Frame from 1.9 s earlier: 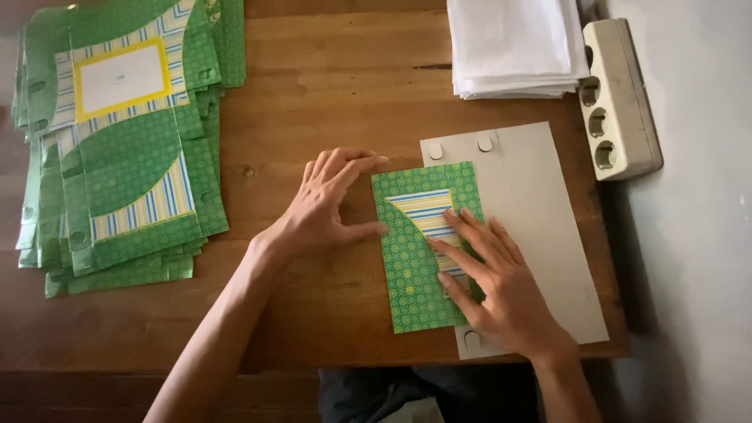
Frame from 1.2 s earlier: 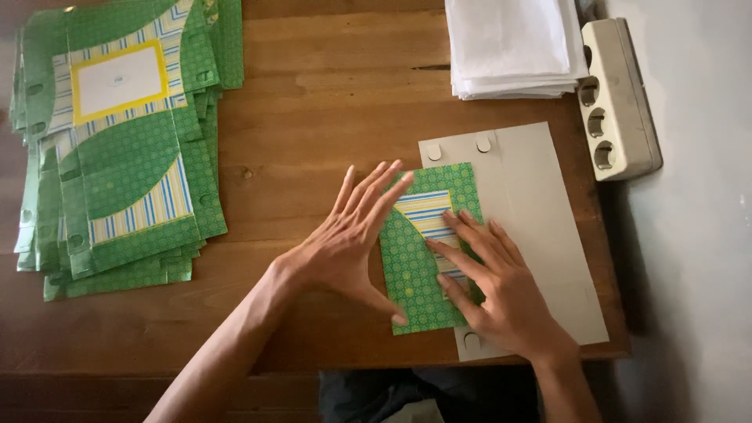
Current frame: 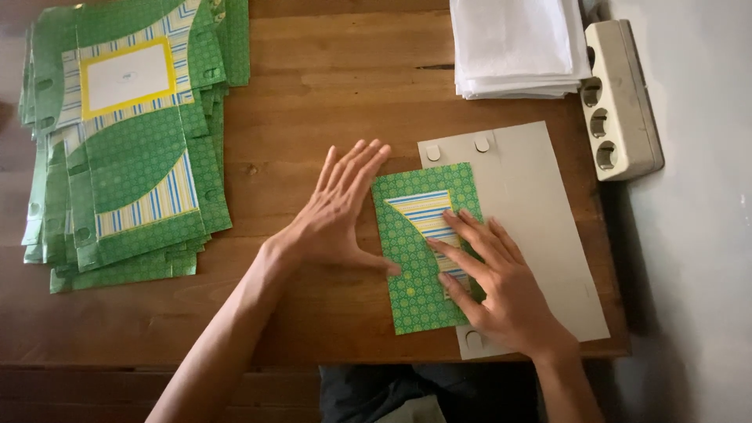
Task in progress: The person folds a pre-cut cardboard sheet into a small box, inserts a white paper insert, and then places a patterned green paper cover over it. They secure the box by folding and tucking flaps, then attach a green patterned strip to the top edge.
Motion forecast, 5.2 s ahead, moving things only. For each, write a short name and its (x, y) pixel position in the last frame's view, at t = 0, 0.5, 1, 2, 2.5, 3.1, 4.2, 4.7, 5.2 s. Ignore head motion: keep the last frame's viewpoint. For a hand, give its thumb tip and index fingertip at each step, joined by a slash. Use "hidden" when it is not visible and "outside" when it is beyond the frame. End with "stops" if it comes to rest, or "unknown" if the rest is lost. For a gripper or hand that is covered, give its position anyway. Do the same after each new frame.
green patterned cardboard box blank: (482, 244) (480, 246) (482, 245) (482, 246) (474, 253) (396, 305) (440, 269) (395, 273) (389, 274)
left hand: (400, 275)/(388, 149) (417, 311)/(428, 182) (375, 193)/(363, 135) (402, 319)/(416, 181) (391, 211)/(391, 171) (226, 128)/(286, 110) (419, 298)/(436, 210) (418, 280)/(437, 211) (418, 282)/(436, 212)
right hand: (440, 276)/(427, 241) (438, 279)/(425, 242) (443, 275)/(429, 240) (439, 277)/(426, 240) (491, 246)/(494, 224) (467, 389)/(434, 328) (613, 272)/(563, 255) (463, 291)/(456, 261) (483, 282)/(511, 282)

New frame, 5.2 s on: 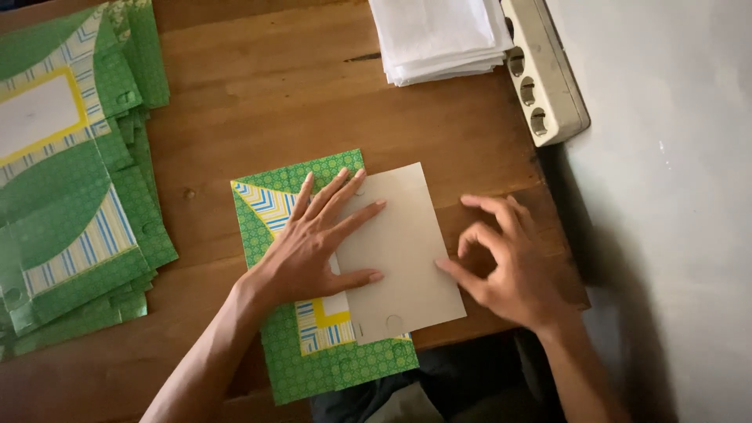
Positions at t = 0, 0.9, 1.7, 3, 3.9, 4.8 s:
green patterned cardboard box blank: (349, 274) (348, 274) (348, 274) (349, 273) (350, 268) (381, 276)
left hand: (380, 275)/(384, 203) (379, 276)/(384, 203) (380, 276)/(386, 202) (378, 277)/(385, 204) (377, 272)/(292, 219) (402, 329)/(383, 266)
right hand: (442, 264)/(468, 259) (436, 225)/(452, 213) (437, 241)/(466, 227) (447, 288)/(464, 242) (430, 210)/(452, 186) (489, 213)/(474, 206)

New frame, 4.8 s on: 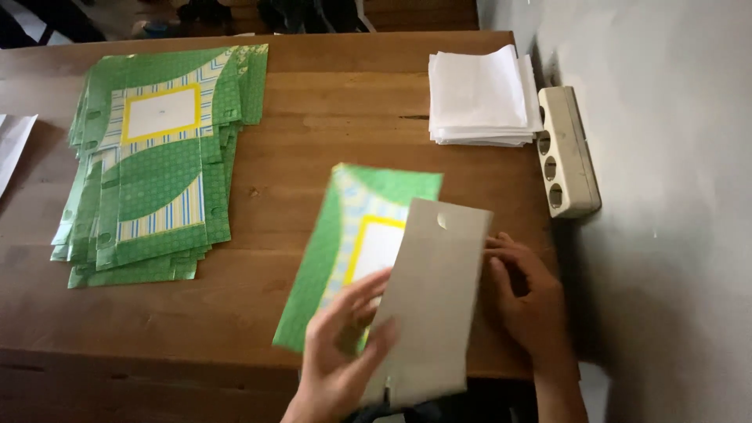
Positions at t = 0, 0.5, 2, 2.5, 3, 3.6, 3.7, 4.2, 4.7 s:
green patterned cardboard box blank: (388, 288) (403, 308) (378, 278) (377, 273) (364, 266) (358, 269) (359, 270) (354, 268) (353, 266)
left hand: (392, 326)/(389, 274) (292, 351)/(267, 281) (340, 295)/(331, 247) (427, 318)/(435, 249) (406, 314)/(425, 271) (420, 315)/(415, 311) (418, 313)/(415, 307) (414, 307)/(426, 297) (417, 307)/(427, 296)
right hand: (496, 262)/(484, 253) (526, 267)/(518, 254) (514, 342)/(491, 301) (483, 344)/(479, 327) (445, 325)/(446, 311) (428, 331)/(438, 285) (446, 345)/(465, 298) (431, 381)/(431, 365) (429, 369)/(430, 364)

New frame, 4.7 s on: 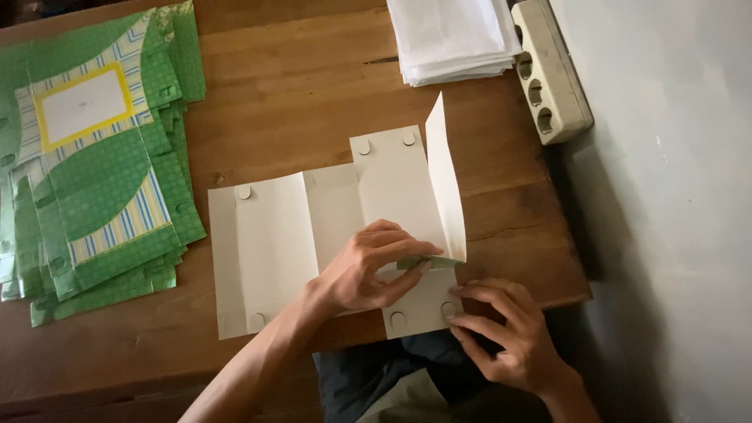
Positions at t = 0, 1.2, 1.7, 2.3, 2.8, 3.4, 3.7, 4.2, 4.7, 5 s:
green patterned cardboard box blank: (353, 237) (360, 229) (361, 226) (359, 224) (357, 223) (359, 223) (360, 223) (362, 224) (359, 230) (354, 235)
left hand: (430, 266)/(439, 253) (421, 260)/(446, 247) (422, 257)/(446, 247) (426, 264)/(448, 252) (429, 264)/(451, 252) (429, 268)/(452, 258) (430, 268)/(452, 256) (432, 268)/(453, 256) (429, 270)/(451, 263) (430, 279)/(452, 269)
right hand: (452, 324)/(452, 320) (467, 288)/(455, 294) (459, 279)/(456, 282) (459, 277)/(461, 271) (458, 276)/(461, 272) (459, 278)/(465, 274) (467, 272)/(463, 271) (470, 272)/(463, 275) (459, 284)/(464, 278) (451, 289)/(459, 282)

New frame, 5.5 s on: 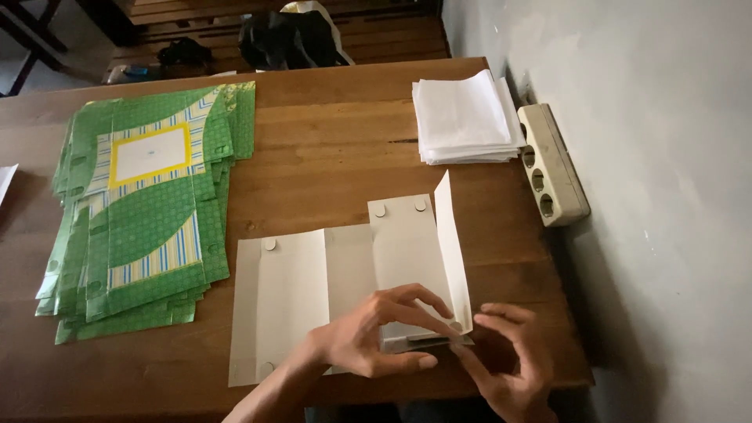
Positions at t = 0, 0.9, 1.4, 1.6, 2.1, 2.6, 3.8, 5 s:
green patterned cardboard box blank: (362, 294) (361, 293) (359, 294) (358, 294) (358, 294) (364, 290) (393, 286) (307, 268)
left hand: (435, 364)/(460, 335) (436, 353)/(450, 331) (437, 360)/(454, 340) (439, 361)/(453, 344) (433, 374)/(447, 346) (360, 368)/(366, 323) (371, 333)/(387, 316) (309, 354)/(304, 286)
right hand: (455, 341)/(478, 320) (460, 341)/(462, 339) (454, 342)/(461, 335) (456, 342)/(458, 335) (461, 354)/(455, 343) (467, 228)/(476, 204) (507, 265)/(487, 254) (325, 411)/(362, 306)

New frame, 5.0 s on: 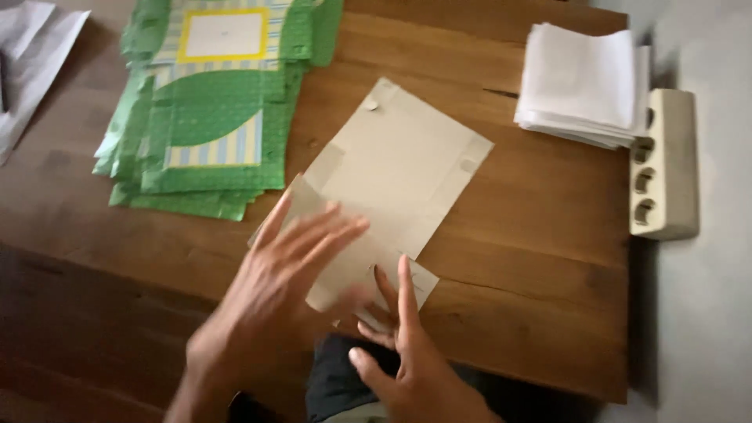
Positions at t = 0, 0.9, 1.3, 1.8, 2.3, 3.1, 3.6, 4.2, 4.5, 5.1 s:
green patterned cardboard box blank: (370, 206) (333, 203) (323, 185) (338, 182) (344, 185) (353, 177) (361, 182) (370, 192) (400, 205) (518, 285)
left hand: (355, 293)/(368, 224) (272, 280)/(262, 283) (292, 282)/(287, 287) (320, 283)/(315, 284) (324, 285)/(324, 288) (342, 301)/(336, 291) (335, 290)/(335, 308) (325, 295)/(338, 291) (339, 297)/(345, 301) (416, 299)/(429, 286)
right hand: (354, 349)/(411, 260) (367, 341)/(305, 266) (350, 279)/(332, 281) (356, 291)/(353, 292) (348, 296)/(346, 296) (345, 299)/(344, 289) (346, 297)/(348, 273) (412, 270)/(371, 225) (410, 261)/(403, 220) (434, 340)/(494, 288)

